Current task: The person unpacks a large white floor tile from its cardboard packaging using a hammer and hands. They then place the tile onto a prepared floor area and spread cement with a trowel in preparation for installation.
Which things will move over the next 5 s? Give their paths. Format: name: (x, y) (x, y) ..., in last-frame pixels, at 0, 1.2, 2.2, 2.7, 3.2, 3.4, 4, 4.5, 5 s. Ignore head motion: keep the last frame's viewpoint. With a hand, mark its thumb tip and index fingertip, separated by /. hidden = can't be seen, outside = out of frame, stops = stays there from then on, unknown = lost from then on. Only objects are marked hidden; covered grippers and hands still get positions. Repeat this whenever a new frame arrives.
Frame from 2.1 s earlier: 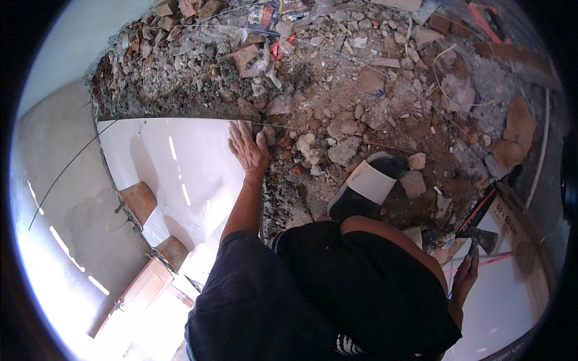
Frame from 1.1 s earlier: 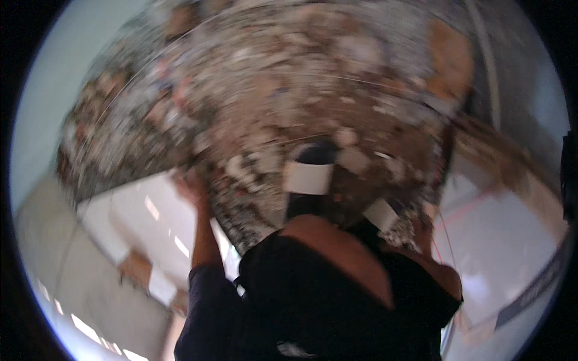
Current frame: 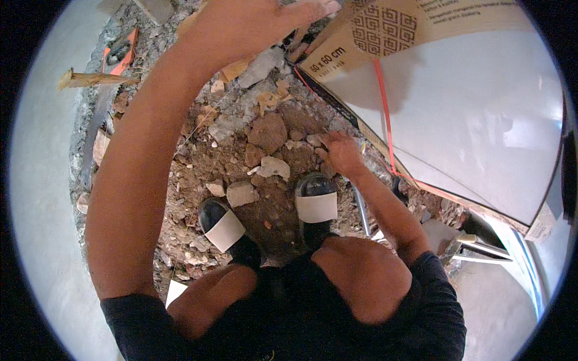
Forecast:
left hand: (327, 7)/outside (300, 65)/(299, 69) (307, 49)/(311, 37) (310, 51)/(312, 40) (304, 55)/(306, 42) (301, 55)/(305, 43) (314, 34)/(307, 28) (312, 29)/(307, 26) (312, 29)/(305, 26)
right hand: (319, 151)/(322, 136) (301, 75)/(308, 70) (289, 63)/(315, 57) (278, 73)/(311, 57) (284, 78)/(310, 61) (289, 74)/(314, 58) (286, 70)/(313, 56) (282, 66)/(301, 59) (292, 62)/(307, 59)

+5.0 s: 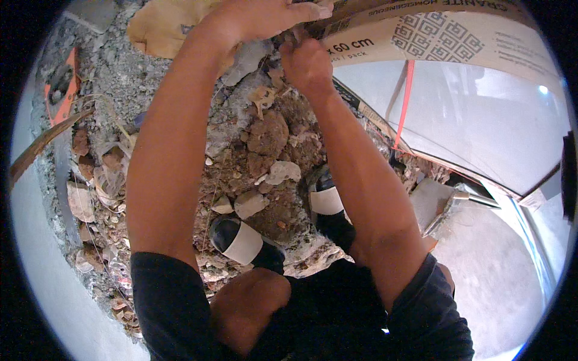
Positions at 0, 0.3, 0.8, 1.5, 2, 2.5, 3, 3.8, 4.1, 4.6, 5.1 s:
right hand: (283, 45)/(298, 39) (279, 44)/(295, 39) (303, 36)/(297, 23) (316, 7)/outside (318, 11)/outside (338, 16)/(323, 8) (353, 19)/(342, 9) (304, 46)/(311, 37) (293, 44)/(304, 41) (292, 43)/(301, 44) (290, 43)/(305, 47)

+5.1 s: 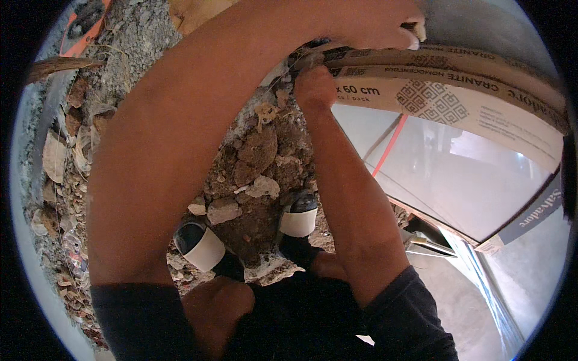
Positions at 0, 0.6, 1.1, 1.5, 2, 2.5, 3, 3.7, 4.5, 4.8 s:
left hand: (413, 46)/(406, 41) (88, 151)/(83, 115) (162, 297)/(155, 303) (156, 290)/(148, 296) (154, 286)/(143, 294) (152, 289)/(142, 295) (262, 320)/(258, 325) (263, 314)/(262, 320) stops
right hand: (302, 70)/(312, 78) (300, 92)/(295, 78) (365, 175)/(368, 167) (355, 168)/(356, 162) (349, 176)/(352, 169) (351, 189)/(353, 178) (257, 164)/(265, 135) (191, 301)/(173, 298) (153, 298)/(135, 292) (153, 297)/(136, 290)

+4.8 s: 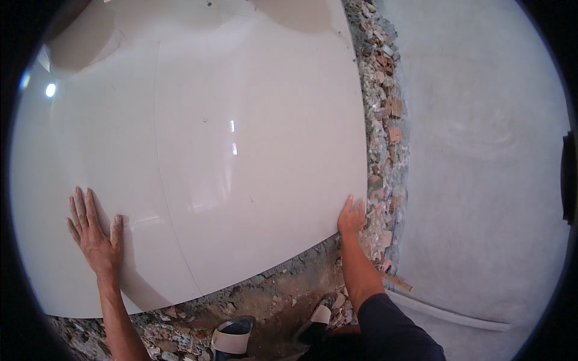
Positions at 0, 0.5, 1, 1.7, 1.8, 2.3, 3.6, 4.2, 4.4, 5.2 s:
left hand: (109, 216)/(87, 191) (107, 214)/(86, 190) (259, 142)/(236, 118) (242, 129)/(226, 98) (222, 120)/(209, 87) (218, 143)/(207, 108) (265, 81)/(236, 59) (268, 85)/(238, 62) (262, 87)/(236, 66) (262, 82)/(237, 59)
right hand: (350, 198)/(362, 201) (342, 200)/(355, 200) (341, 202)/(347, 189) (382, 300)/(378, 301) (354, 334)/(348, 338) (280, 350)/(279, 350) unknown

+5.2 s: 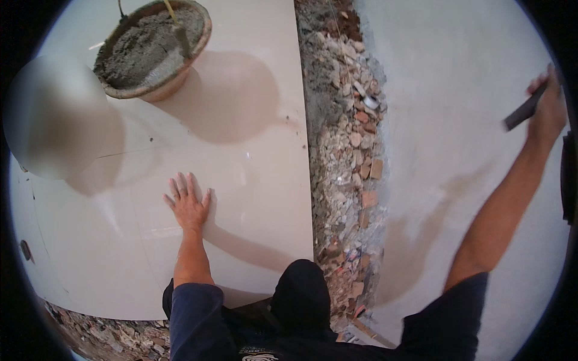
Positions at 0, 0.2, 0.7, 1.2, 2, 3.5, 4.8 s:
hatchet-style hammer with a dark metal handle: (536, 99) (428, 189) outside (273, 338) stops
left hand: (207, 191)/(188, 174) (205, 189)/(185, 172) (200, 173)/(182, 153) (166, 219)/(161, 202) (153, 342)/(145, 335) (162, 352)/(153, 347) (162, 349)/(153, 343)
right hand: (533, 85)/(526, 89) (419, 188)/(418, 197) outside (270, 344)/(277, 342) (313, 323)/(315, 320) stops

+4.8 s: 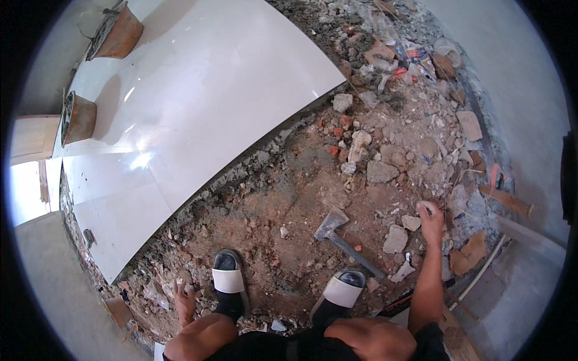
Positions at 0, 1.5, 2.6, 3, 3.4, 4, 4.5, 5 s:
hatchet-style hammer with a dark metal handle: (348, 247) (348, 247) (348, 247) (348, 247) (348, 247) (348, 245) outside (333, 329)
left hand: (191, 290)/(184, 284) (133, 215)/(127, 199) (161, 216)/(156, 202) (166, 230)/(160, 217) (169, 234)/(164, 221) (129, 251)/(129, 233) outside/(161, 360) outside
right hand: (418, 207)/(419, 205) (388, 276)/(399, 269) (378, 242)/(400, 228) (382, 244)/(403, 231) (391, 230)/(404, 218) (358, 263)/(368, 256) outside (325, 336)/(343, 327)

